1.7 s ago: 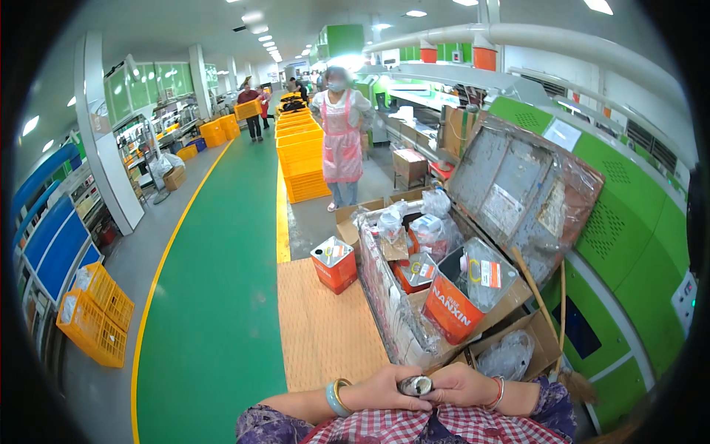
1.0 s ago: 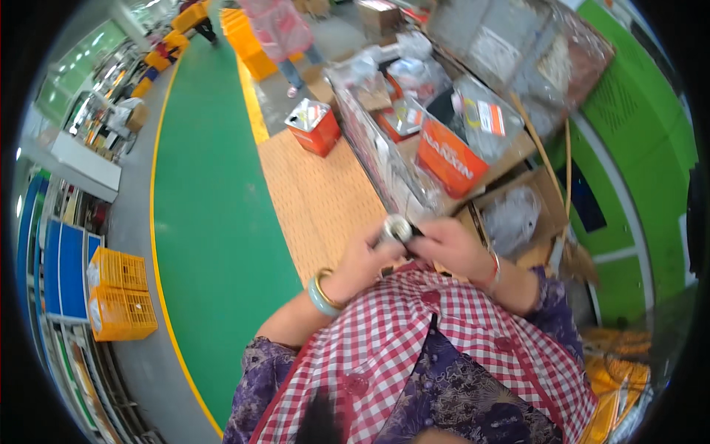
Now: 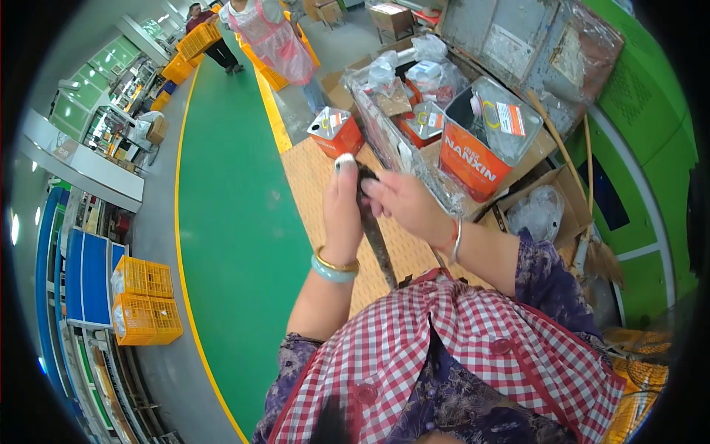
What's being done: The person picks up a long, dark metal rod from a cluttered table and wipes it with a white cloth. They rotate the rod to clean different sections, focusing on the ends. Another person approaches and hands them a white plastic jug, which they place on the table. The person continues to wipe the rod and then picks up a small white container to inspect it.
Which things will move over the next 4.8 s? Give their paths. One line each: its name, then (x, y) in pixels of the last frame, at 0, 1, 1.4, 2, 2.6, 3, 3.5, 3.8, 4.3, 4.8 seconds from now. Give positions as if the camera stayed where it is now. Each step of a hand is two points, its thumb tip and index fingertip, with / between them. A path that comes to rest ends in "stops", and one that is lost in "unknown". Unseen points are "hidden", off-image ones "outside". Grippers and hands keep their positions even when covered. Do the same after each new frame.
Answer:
long dark metal rod: (376, 242) (359, 262) (387, 191) (392, 233) (387, 226) (377, 246) (394, 186) (411, 232) (357, 280) (389, 268)
left hand: (341, 161)/(365, 180) (357, 140)/(356, 152) (395, 168)/(389, 177) (410, 159)/(418, 171) (409, 151)/(414, 166) (401, 155)/(412, 171) (401, 179)/(397, 191) (417, 216)/(411, 229) (362, 199)/(369, 215) (396, 183)/(430, 200)
right hand: (367, 184)/(371, 205) (346, 169)/(357, 180) (384, 201)/(388, 213) (404, 206)/(400, 189) (408, 190)/(408, 181) (397, 197)/(398, 177) (397, 209)/(405, 208) (407, 246)/(414, 248) (426, 255)/(431, 258) (418, 224)/(412, 223)

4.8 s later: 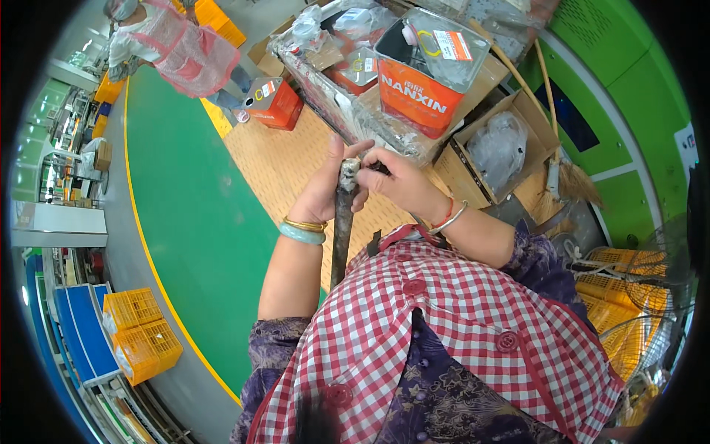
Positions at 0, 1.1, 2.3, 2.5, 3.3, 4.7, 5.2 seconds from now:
long dark metal rod: (342, 233) (372, 227) (391, 168) (383, 204) (364, 236) (381, 199) (393, 202)
left hand: (328, 134)/(374, 146) (373, 184)/(384, 207) (400, 184)/(389, 167) (405, 194)/(395, 180) (384, 274)/(380, 262) (406, 222)/(403, 211) (412, 228)/(404, 207)
right hand: (363, 176)/(358, 176) (416, 172)/(406, 184) (400, 164)/(410, 162) (401, 169)/(408, 168) (393, 241)/(402, 233) (407, 200)/(416, 190) (410, 190)/(435, 196)

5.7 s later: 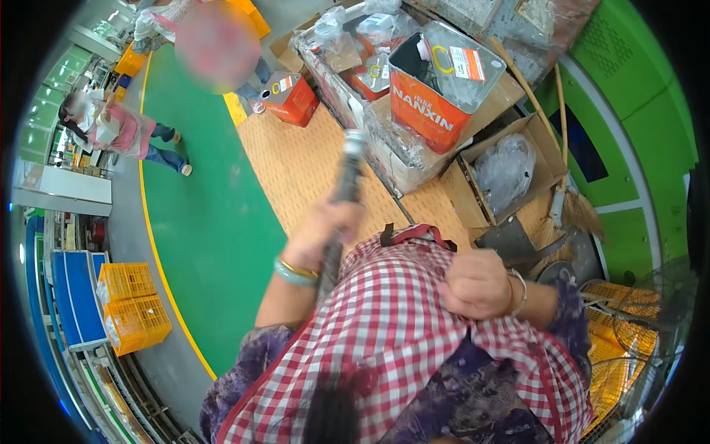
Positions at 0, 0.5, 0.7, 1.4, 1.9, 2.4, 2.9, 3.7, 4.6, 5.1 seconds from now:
long dark metal rod: (337, 228) (380, 192) (376, 195) (414, 220) (414, 225) (415, 230) (429, 237) (422, 241) (349, 232) (358, 231)
left hand: (362, 218)/(362, 200) (379, 196)/(392, 195) (369, 196)/(386, 203) (426, 250)/(430, 226) (424, 248)/(428, 235) (418, 248)/(416, 233) (433, 259)/(429, 243) (421, 265)/(418, 249) (358, 253)/(357, 237) (365, 254)/(363, 243)
right hand: (440, 271)/(459, 276) (514, 145)/(526, 142) (465, 142)/(464, 134) (435, 225)/(444, 226) (439, 219)/(445, 222) (437, 229)/(437, 234) (452, 244)/(455, 241) (437, 247)/(433, 243) (417, 49)/(427, 48) (452, 63)/(469, 67)

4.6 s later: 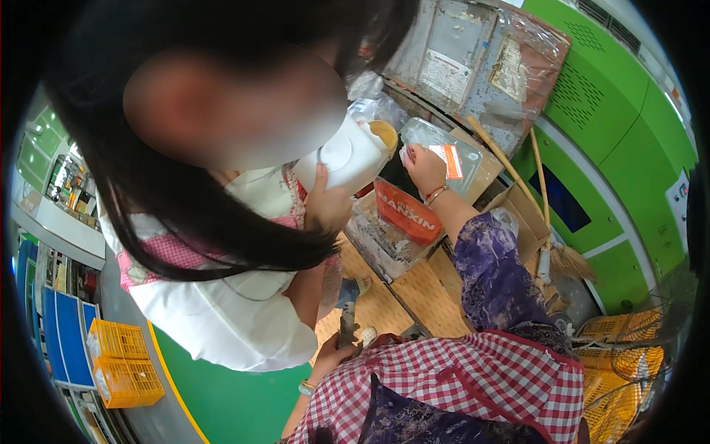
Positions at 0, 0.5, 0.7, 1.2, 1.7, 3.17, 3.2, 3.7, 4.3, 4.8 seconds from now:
long dark metal rod: (346, 331) (354, 330) (349, 335) (392, 327) (424, 334) (426, 348) (425, 348) (421, 344) (380, 339) (409, 344)
left hand: (354, 349)/(354, 334) (361, 350)/(359, 339) (357, 353)/(356, 341) (396, 349)/(399, 333) (425, 353)/(429, 338) (430, 364)/(430, 345) (431, 364)/(432, 345) (426, 360)/(427, 345) (381, 344)/(372, 338) (409, 353)/(406, 351)
right hand: (404, 155)/(413, 152) (437, 162)/(452, 162) (434, 159)/(451, 159) (420, 322)/(426, 304) (437, 340)/(441, 335) (438, 352)/(439, 349) (438, 352)/(440, 350) (434, 356)/(431, 350) (378, 330)/(381, 331) (407, 349)/(412, 349)

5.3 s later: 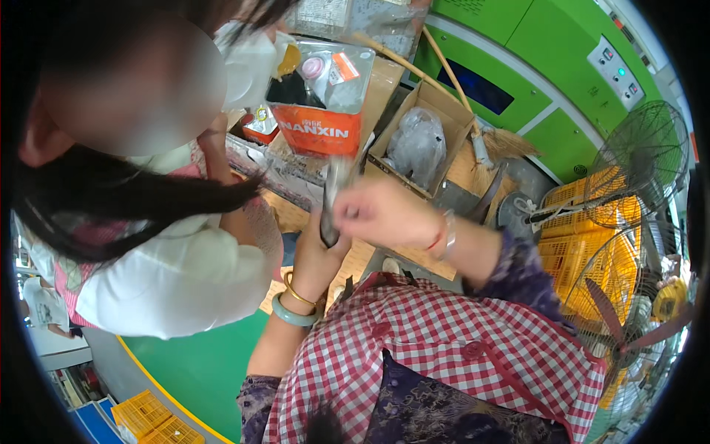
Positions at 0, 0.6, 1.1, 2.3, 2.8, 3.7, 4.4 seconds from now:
long dark metal rod: (331, 222) (393, 219) (403, 366) (311, 330) (319, 342) (316, 344) (375, 273)
left hand: (352, 232)/(336, 206) (420, 230)/(394, 182) (412, 382)/(419, 347) (343, 331)/(325, 311) (347, 342)/(327, 316) (343, 338)/(330, 325) (396, 291)/(396, 271)
right hand: (344, 226)/(343, 219) (448, 242)/(452, 218) (455, 396)/(443, 390) (338, 326)/(335, 319) (343, 360)/(339, 345) (387, 284)/(392, 296) (408, 269)/(405, 276)

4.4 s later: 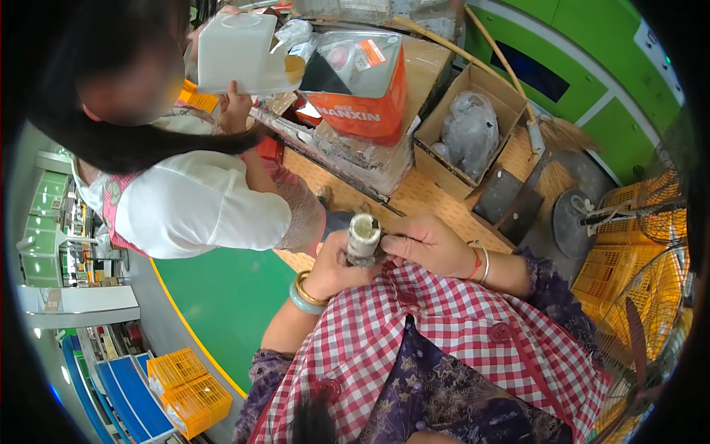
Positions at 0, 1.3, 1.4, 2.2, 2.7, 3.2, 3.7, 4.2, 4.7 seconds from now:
long dark metal rod: (361, 248) (406, 181) (406, 185) (370, 258) (370, 256) (340, 286) (361, 318) (314, 334) (319, 317)
left hand: (381, 269)/(384, 250) (415, 188)/(402, 191) (415, 192)/(397, 191) (416, 223)/(405, 217) (391, 256)/(383, 247) (248, 343)/(233, 321) (278, 390)/(267, 372) (225, 362)/(224, 348) (247, 349)/(245, 343)
right hand: (386, 247)/(390, 256) (441, 124)/(447, 122) (446, 131)/(451, 131) (448, 174)/(447, 166) (460, 207)/(454, 200) (460, 245)/(452, 235) (443, 286)/(438, 278) (423, 303)/(418, 291) (396, 283)/(393, 266)

